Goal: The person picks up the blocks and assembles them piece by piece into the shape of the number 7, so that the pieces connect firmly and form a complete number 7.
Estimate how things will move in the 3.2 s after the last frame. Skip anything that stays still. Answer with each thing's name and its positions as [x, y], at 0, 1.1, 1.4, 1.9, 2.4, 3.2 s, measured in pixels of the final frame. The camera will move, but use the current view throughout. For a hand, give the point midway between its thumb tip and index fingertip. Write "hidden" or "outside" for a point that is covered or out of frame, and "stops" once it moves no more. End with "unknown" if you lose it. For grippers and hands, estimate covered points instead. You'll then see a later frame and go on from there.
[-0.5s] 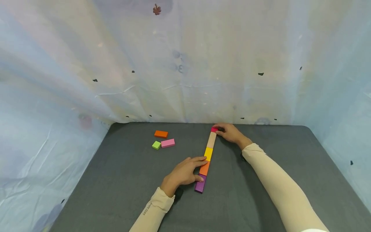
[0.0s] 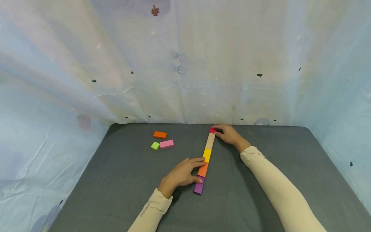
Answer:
left hand: [203, 173] [203, 173] [203, 172] [203, 172] [185, 154] [171, 143]

